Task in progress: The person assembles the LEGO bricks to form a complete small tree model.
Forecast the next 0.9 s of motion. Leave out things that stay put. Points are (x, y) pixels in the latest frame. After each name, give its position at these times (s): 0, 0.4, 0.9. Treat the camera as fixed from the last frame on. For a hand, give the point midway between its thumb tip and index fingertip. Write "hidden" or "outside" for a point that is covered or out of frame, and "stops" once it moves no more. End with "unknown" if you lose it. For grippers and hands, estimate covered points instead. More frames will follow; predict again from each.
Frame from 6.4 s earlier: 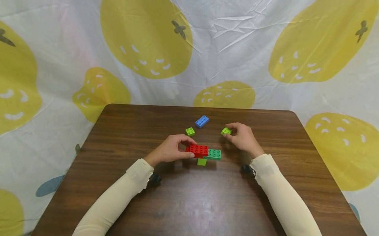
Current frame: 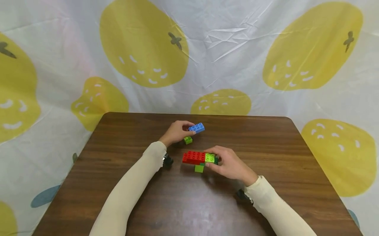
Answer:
blue rectangular LEGO brick: (197, 128) (198, 132) (199, 145)
left hand: (197, 129) (197, 132) (199, 144)

